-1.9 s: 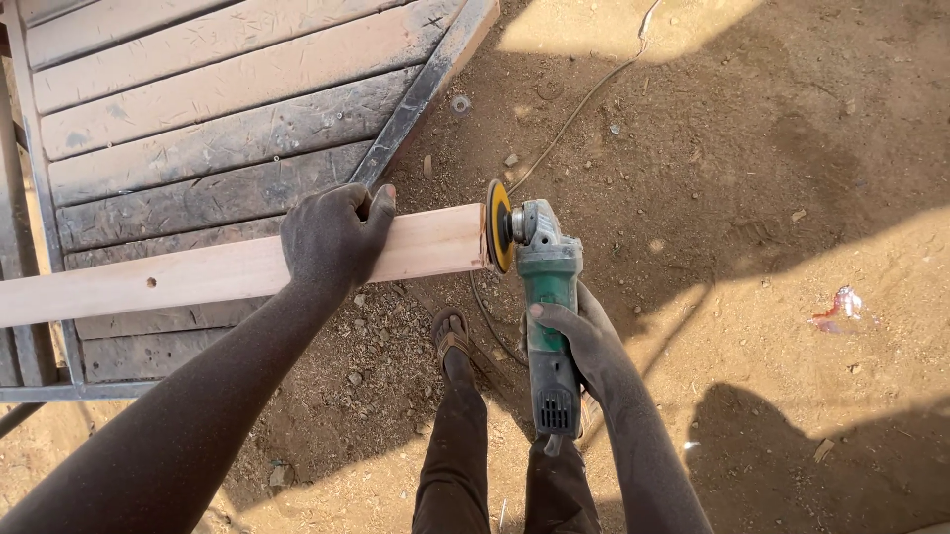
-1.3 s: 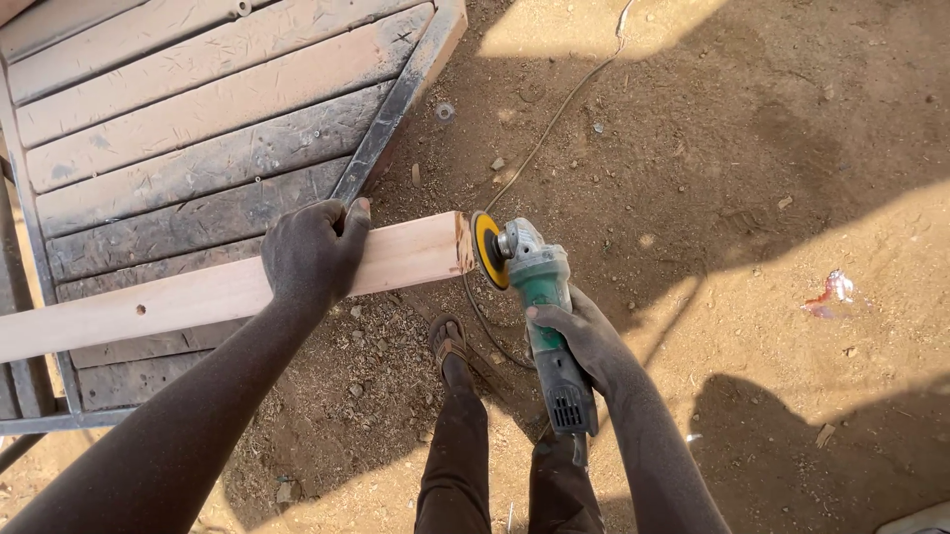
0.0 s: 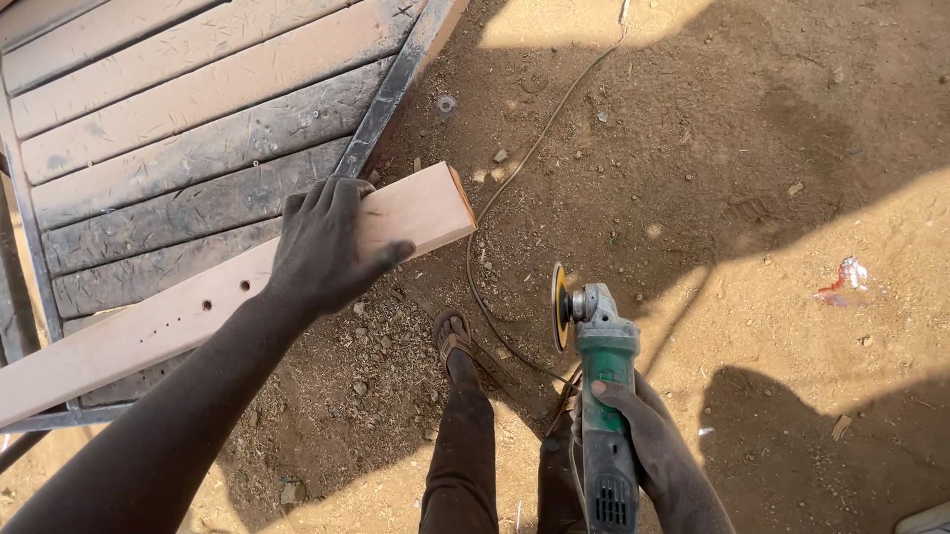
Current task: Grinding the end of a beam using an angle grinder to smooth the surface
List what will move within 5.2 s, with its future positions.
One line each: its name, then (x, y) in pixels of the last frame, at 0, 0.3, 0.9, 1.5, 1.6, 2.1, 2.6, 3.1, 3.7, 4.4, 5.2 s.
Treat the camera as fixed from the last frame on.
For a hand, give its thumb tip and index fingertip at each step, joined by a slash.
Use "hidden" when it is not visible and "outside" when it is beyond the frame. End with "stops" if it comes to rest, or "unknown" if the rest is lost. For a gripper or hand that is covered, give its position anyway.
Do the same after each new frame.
pale wooden beam with drilled holes: (226, 297) (230, 299) (230, 294) (199, 296) (160, 317) (297, 301) (161, 264) (176, 258) (196, 277) (181, 280) (190, 277)
green angle grinder with yellow disc: (606, 378) (580, 337) (558, 302) (597, 344) (617, 351) (593, 366) (572, 379) (525, 379) (500, 369) (497, 381) (495, 390)
left hand: (413, 248)/(370, 202) (393, 161)/(379, 222) (403, 174)/(379, 221) (402, 291)/(334, 207) (329, 322)/(235, 250) (111, 321)/(85, 384) (151, 185)/(109, 153) (330, 209)/(319, 251) (341, 219)/(310, 254) stops
right hand: (595, 387)/(592, 380) (565, 348)/(562, 328) (544, 318)/(539, 300) (590, 357)/(585, 350) (614, 372)/(603, 364) unknown

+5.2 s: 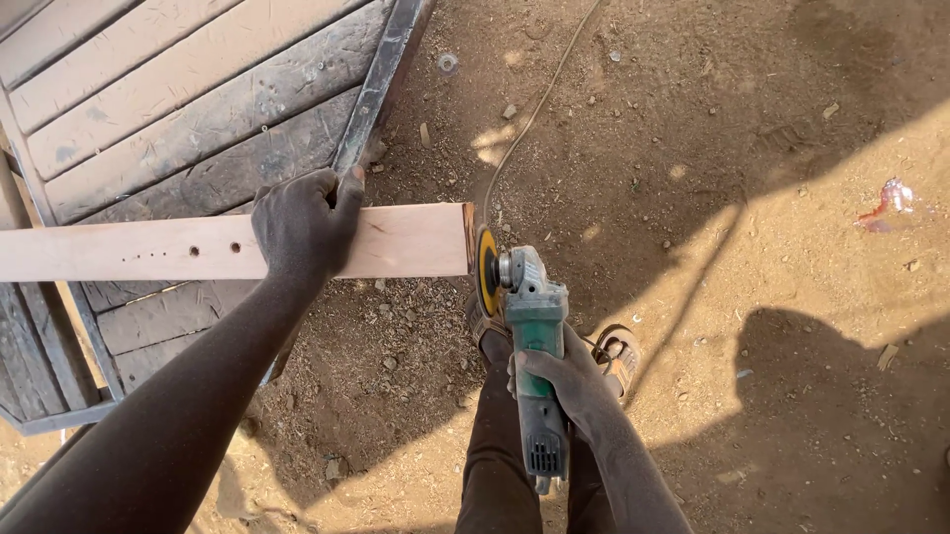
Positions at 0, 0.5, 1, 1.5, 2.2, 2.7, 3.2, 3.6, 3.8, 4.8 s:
pale wooden beam with drilled holes: (215, 248) (211, 249) (210, 244) (213, 244) (214, 244) (214, 245) (216, 243) (211, 248) (212, 248) (155, 228)
green angle grinder with yellow disc: (536, 338) (549, 346) (551, 317) (551, 307) (565, 374) (567, 407) (552, 316) (552, 330) (551, 338) (606, 410)
left hand: (353, 175)/(336, 219) (349, 174)/(334, 221) (351, 173)/(334, 219) (349, 172)/(334, 220) (348, 173)/(334, 219) (348, 173)/(334, 219) (350, 176)/(335, 217) (346, 173)/(332, 219) (346, 175)/(334, 215) (414, 248)/(417, 234)
right hand: (519, 360)/(523, 340) (538, 377)/(532, 344) (540, 355)/(536, 321) (539, 342)/(532, 312) (554, 394)/(543, 365) (559, 426)/(545, 381) (537, 349)/(526, 326) (546, 356)/(535, 327) (544, 370)/(536, 346) (593, 413)/(590, 398)

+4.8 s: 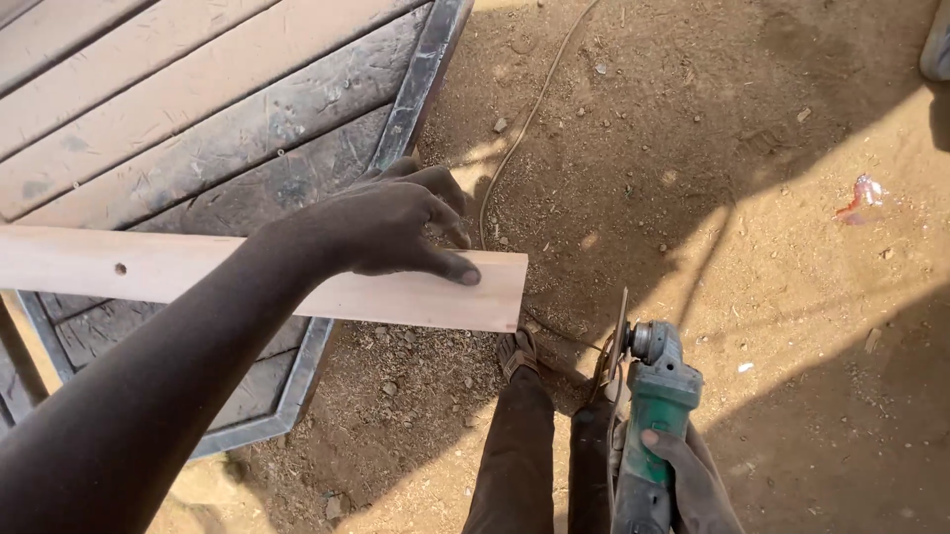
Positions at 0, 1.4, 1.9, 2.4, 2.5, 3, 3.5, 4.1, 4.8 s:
pale wooden beam with drilled holes: (186, 270) (252, 286) (266, 279) (260, 284) (262, 281) (259, 283) (264, 274) (257, 284) (262, 282)
green angle grinder with yellow disc: (656, 423) (579, 354) (575, 360) (557, 374) (557, 369) (560, 380) (564, 377) (561, 364) (556, 360)
left hand: (474, 273)/(464, 256) (446, 246)/(426, 268) (446, 247)/(428, 267) (438, 248)/(420, 270) (440, 246)/(423, 268) (432, 249)/(414, 273) (432, 247)/(411, 273) (432, 251)/(421, 271) (432, 248)/(424, 268)
right hand: (644, 428)/(635, 411) (547, 375)/(554, 347) (543, 382)/(551, 353) (534, 399)/(540, 368) (529, 395)/(539, 364) (538, 402)/(547, 375) (545, 391)/(551, 379) (532, 391)/(538, 357) (531, 385)/(542, 351)

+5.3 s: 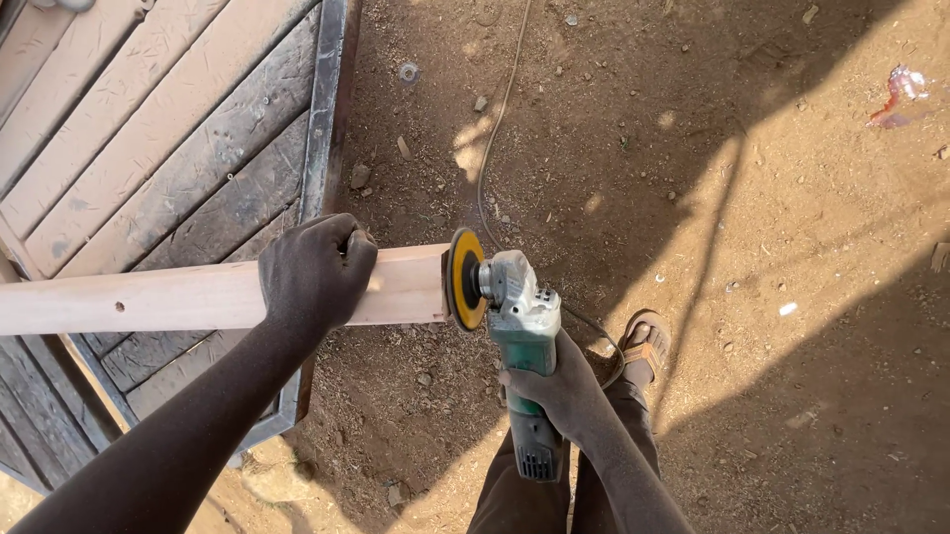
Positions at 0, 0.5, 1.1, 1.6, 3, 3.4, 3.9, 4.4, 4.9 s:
pale wooden beam with drilled holes: (200, 297) (201, 307) (187, 319) (191, 318) (198, 319) (194, 320) (191, 317) (196, 320) (212, 308)
green angle grinder with yellow disc: (527, 346) (569, 375) (557, 401) (551, 341) (551, 347) (553, 368) (562, 362) (579, 395) (589, 398)
left hand: (361, 238)/(348, 263) (357, 236)/(347, 261) (357, 225)/(352, 260) (359, 226)/(354, 263) (358, 234)/(354, 258) (354, 237)/(349, 264) (357, 228)/(351, 261) (355, 223)/(343, 263) (433, 284)/(376, 244)
right hand: (506, 373)/(515, 341) (557, 388)/(554, 373) (548, 432)/(537, 410) (539, 368)/(533, 333) (537, 377)/(535, 354) (543, 400)/(538, 364) (550, 369)/(552, 357) (565, 397)/(569, 389) (575, 398)/(575, 387)

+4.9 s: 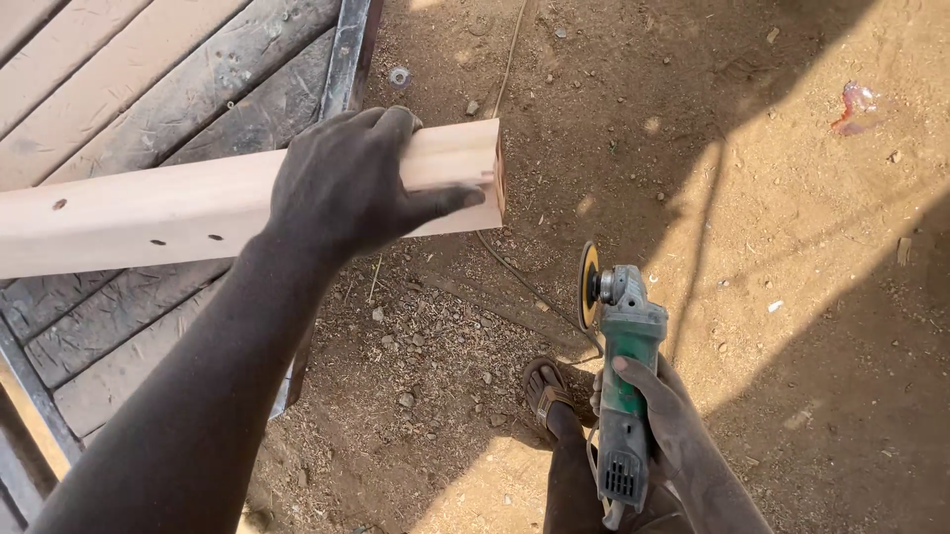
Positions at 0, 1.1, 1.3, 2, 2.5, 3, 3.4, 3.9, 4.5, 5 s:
pale wooden beam with drilled holes: (208, 209) (192, 134) (191, 135) (169, 147) (164, 150) (165, 151) (169, 152) (174, 150) (164, 167) (178, 252)
green angle grinder with yellow disc: (628, 363) (576, 239) (579, 239) (624, 59) (612, 82) (630, 81) (613, 109) (634, 56) (684, 247) (691, 231)
left hand: (481, 195)/(409, 159) (404, 35)/(382, 104) (403, 29)/(384, 104) (255, 3)/(299, 56) (245, 7)/(282, 48) (250, 5)/(288, 50) (256, 8)/(291, 53) (267, 5)/(297, 55) (478, 190)/(401, 108) (363, 207)/(343, 220)
right hand: (614, 362)/(609, 356) (546, 266)/(550, 234) (554, 272)/(559, 237) (616, 123)/(609, 53) (622, 147)/(623, 71) (641, 147)/(660, 75) (643, 160)/(640, 94) (643, 119)/(669, 58) (673, 276)/(675, 252) (676, 283)/(685, 236)

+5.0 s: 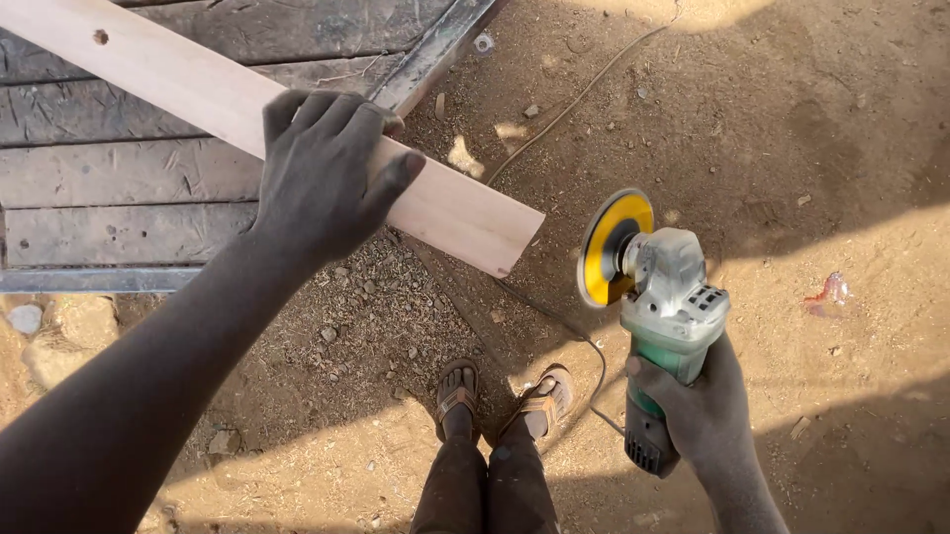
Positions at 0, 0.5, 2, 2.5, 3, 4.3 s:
pale wooden beam with drilled holes: (223, 98) (217, 102) (227, 105) (224, 101) (216, 102) (215, 130)
green angle grinder with yellow disc: (668, 329) (635, 264) (635, 269) (622, 285) (689, 240) (629, 208)
left hand: (418, 157)/(386, 154) (424, 88)/(389, 143) (430, 89)/(390, 139) (427, 86)/(385, 144) (433, 105)/(389, 148) (395, 88)/(383, 136)
right hand: (633, 365)/(660, 330) (608, 320)/(653, 273) (628, 325)/(687, 285) (628, 341)/(673, 281) (662, 292)/(709, 278) (618, 269)/(639, 216)

